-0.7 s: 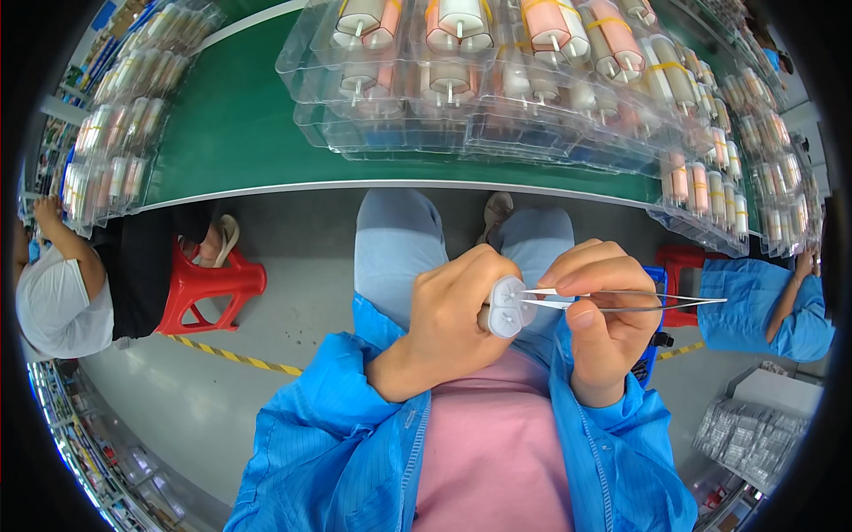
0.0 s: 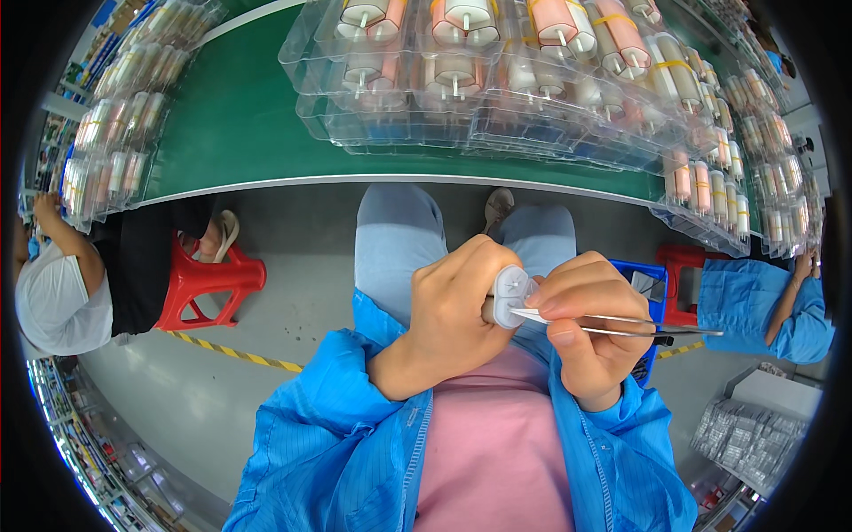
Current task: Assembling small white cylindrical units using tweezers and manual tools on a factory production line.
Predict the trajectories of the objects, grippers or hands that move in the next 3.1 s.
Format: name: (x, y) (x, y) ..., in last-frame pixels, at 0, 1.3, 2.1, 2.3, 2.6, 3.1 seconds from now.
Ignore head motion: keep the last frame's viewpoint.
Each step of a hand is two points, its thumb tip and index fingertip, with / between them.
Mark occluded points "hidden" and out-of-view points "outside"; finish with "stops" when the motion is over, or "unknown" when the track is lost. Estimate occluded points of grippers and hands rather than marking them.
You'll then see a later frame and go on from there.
white cylindrical unit: (510, 298) (513, 308) (516, 317) stops
white-tipped metal tweezers: (612, 325) (622, 300) (620, 306) (623, 308) (623, 310) hidden
left hand: (533, 286)/(517, 276) (533, 288)/(519, 282) (541, 308)/(526, 295) (543, 311)/(527, 299) (546, 313)/(530, 300) (535, 309)/(526, 295)
right hand: (533, 330)/(548, 306) (566, 309)/(570, 285) (552, 314)/(559, 295) (554, 315)/(562, 299) (555, 317)/(566, 300) unknown

